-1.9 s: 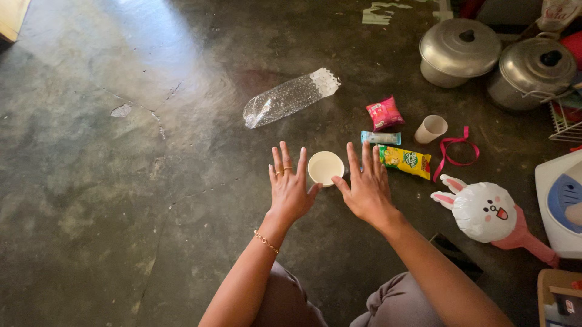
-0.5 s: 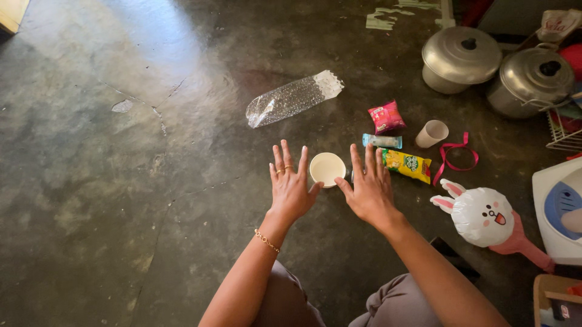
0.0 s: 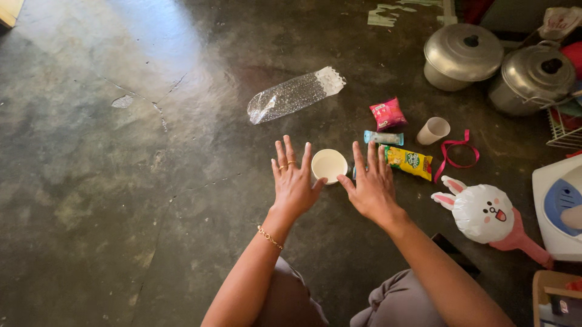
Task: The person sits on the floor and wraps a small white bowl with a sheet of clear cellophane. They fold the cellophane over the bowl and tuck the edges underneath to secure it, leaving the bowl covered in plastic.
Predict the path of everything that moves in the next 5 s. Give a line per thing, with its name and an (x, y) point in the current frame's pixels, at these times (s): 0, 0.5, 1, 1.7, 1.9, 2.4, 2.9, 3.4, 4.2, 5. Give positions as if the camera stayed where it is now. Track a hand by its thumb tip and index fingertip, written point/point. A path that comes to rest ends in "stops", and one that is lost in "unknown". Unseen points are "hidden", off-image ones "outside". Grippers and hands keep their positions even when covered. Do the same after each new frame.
clear dotted cellophane bag with white lace edge: (296, 94) (296, 94) (296, 94) (296, 94) (296, 94) (296, 94) (296, 94) (296, 94) (312, 94) (310, 98)
left hand: (324, 181)/(307, 144) (328, 177)/(307, 143) (329, 187)/(314, 167) (299, 173)/(286, 152) (293, 165)/(282, 147) (305, 144)/(290, 114) (301, 131)/(280, 112) (304, 129)/(284, 109) (263, 117)/(251, 119) (282, 119)/(278, 121)
right hand: (338, 176)/(357, 142) (333, 183)/(348, 147) (334, 207)/(333, 178) (305, 166)/(303, 143) (303, 171)/(301, 154) (309, 139)/(311, 120) (308, 118)/(314, 110) (296, 100)/(306, 90) (318, 104)/(321, 100) (329, 115)/(330, 121)

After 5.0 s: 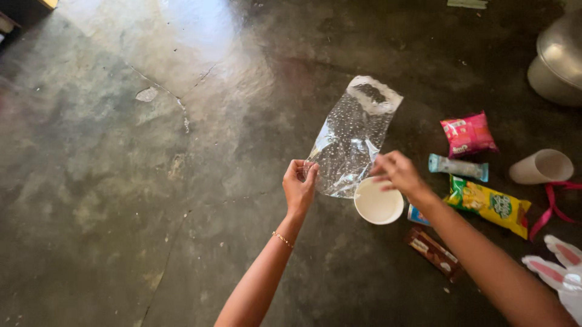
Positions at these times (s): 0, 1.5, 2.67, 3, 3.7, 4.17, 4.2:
clear dotted cellophane bag with white lace edge: (354, 139) (365, 175) (357, 163) (365, 177) (388, 159) (363, 166) (360, 169)
left hand: (316, 164)/(310, 167) (309, 206)/(312, 188) (311, 199)/(304, 174) (303, 198)/(309, 176) (285, 180)/(264, 166) (402, 184)/(353, 162) (406, 186)/(354, 162)
right hand: (379, 158)/(379, 164) (396, 216)/(395, 210) (381, 193)/(376, 186) (405, 172)/(398, 179) (410, 160)/(410, 155) (365, 190)/(378, 171) (362, 197)/(375, 174)

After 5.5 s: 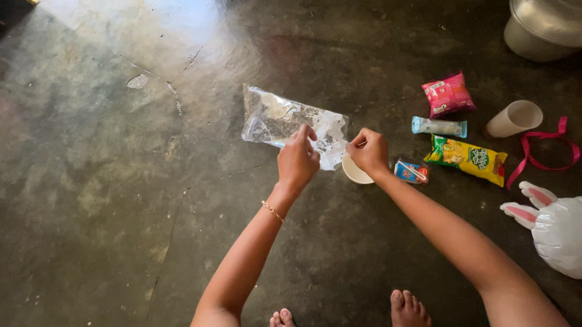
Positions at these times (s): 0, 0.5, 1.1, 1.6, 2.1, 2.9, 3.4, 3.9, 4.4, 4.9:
clear dotted cellophane bag with white lace edge: (293, 124) (288, 140) (277, 136) (282, 128) (280, 131) (280, 130) (288, 136) (297, 138) (293, 130) (323, 114)
small white paper bowl: (361, 165) (361, 165) (361, 165) (365, 161) (358, 154) (358, 149) (361, 157) (396, 124) (361, 180) (380, 143)
left hand: (312, 151)/(311, 139) (321, 154)/(323, 140) (302, 149)/(302, 138) (292, 131)/(288, 123) (289, 132)/(289, 131) (317, 138)/(303, 122) (323, 128)/(319, 129) (323, 134)/(320, 133) (326, 136)/(324, 133) (322, 169)/(315, 166)
right hand: (349, 144)/(355, 146) (338, 150)/(346, 141) (372, 150)/(377, 141) (377, 165)/(388, 158) (378, 145)/(384, 142) (372, 135)/(390, 124) (369, 136)/(391, 121) (403, 115)/(395, 103) (361, 144)/(346, 134) (394, 114)/(384, 116)

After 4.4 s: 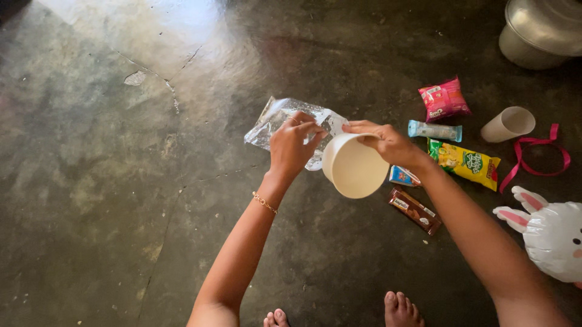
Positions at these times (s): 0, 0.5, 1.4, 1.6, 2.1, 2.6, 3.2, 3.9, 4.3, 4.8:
clear dotted cellophane bag with white lace edge: (293, 126) (321, 112) (314, 110) (311, 110) (313, 128) (300, 120) (284, 112) (295, 111) (291, 101) (315, 108)
small white paper bowl: (356, 164) (375, 134) (367, 144) (367, 139) (386, 107) (362, 118) (355, 134) (355, 159) (349, 163) (348, 149)
left hand: (324, 132)/(322, 129) (319, 164)/(312, 161) (331, 141)/(320, 123) (321, 130)/(321, 120) (321, 131)/(328, 118) (324, 133)/(332, 104) (317, 139)/(336, 102) (317, 141)/(342, 105) (315, 139)/(340, 99) (315, 142)/(340, 107)
right hand: (357, 141)/(343, 131) (389, 115)/(380, 116) (377, 121)/(365, 116) (379, 119)/(370, 121) (393, 101)/(389, 93) (376, 112)/(380, 114) (368, 116)/(367, 104) (361, 131)/(356, 122) (361, 138)/(345, 124) (364, 124)/(358, 109)

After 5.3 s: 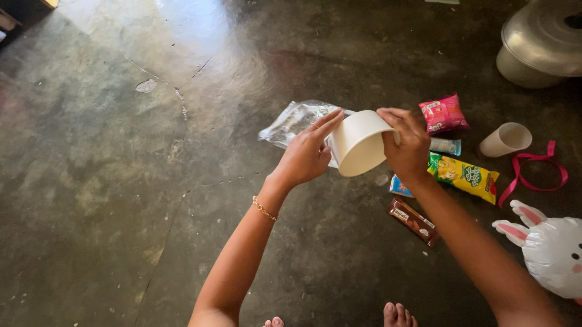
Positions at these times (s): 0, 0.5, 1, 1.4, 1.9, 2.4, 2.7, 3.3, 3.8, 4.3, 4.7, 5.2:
clear dotted cellophane bag with white lace edge: (302, 124) (287, 107) (298, 113) (328, 100) (374, 79) (369, 101) (378, 107) (379, 122) (377, 108) (383, 107) (375, 112) (371, 112)
small white paper bowl: (362, 142) (359, 147) (356, 164) (367, 156) (373, 141) (395, 140) (407, 144) (422, 160) (423, 159) (398, 160) (387, 167) (384, 169)
left hand: (323, 149)/(343, 113) (324, 157)/(350, 117) (323, 156)/(351, 123) (335, 141)/(338, 130) (336, 147)/(325, 117) (352, 133)/(340, 123) (363, 141)/(357, 140) (376, 158)/(384, 140) (381, 156)/(392, 132) (375, 163)/(367, 138) (362, 168)/(360, 148) (356, 170)/(354, 159)
right hand: (388, 125)/(382, 110) (378, 132)/(368, 112) (370, 141)/(353, 127) (379, 125)/(382, 122) (391, 116)/(391, 107) (407, 124)/(413, 120) (423, 128)/(430, 125) (444, 139)/(451, 142) (444, 140)/(459, 148) (420, 143)/(426, 133) (413, 151)/(411, 136) (410, 153)/(413, 154)

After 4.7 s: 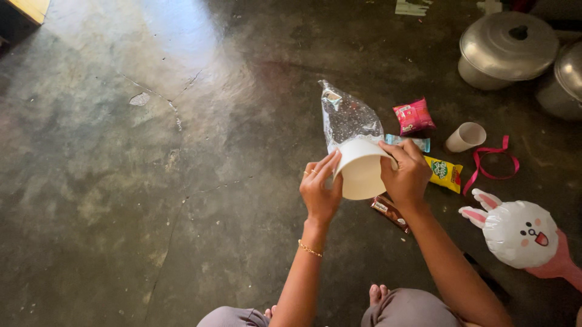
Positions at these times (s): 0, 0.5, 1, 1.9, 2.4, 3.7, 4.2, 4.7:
clear dotted cellophane bag with white lace edge: (350, 120) (347, 120) (330, 128) (355, 117) (357, 122) (331, 116) (335, 112) (323, 116)
small white paper bowl: (363, 169) (360, 171) (344, 162) (340, 168) (337, 171) (340, 168) (340, 168) (332, 164)
left hand: (341, 170)/(338, 153) (336, 172)/(333, 163) (317, 162)/(311, 148) (317, 162)/(310, 154) (311, 161)/(312, 156) (310, 171)/(312, 145) (307, 172)/(312, 144) (304, 166)/(301, 143)
right hand: (385, 154)/(382, 140) (382, 155)/(385, 156) (369, 160)/(378, 145) (364, 163)/(368, 158) (366, 165)/(368, 159) (371, 162)/(377, 154) (373, 162)/(371, 158) (359, 176)/(364, 160)

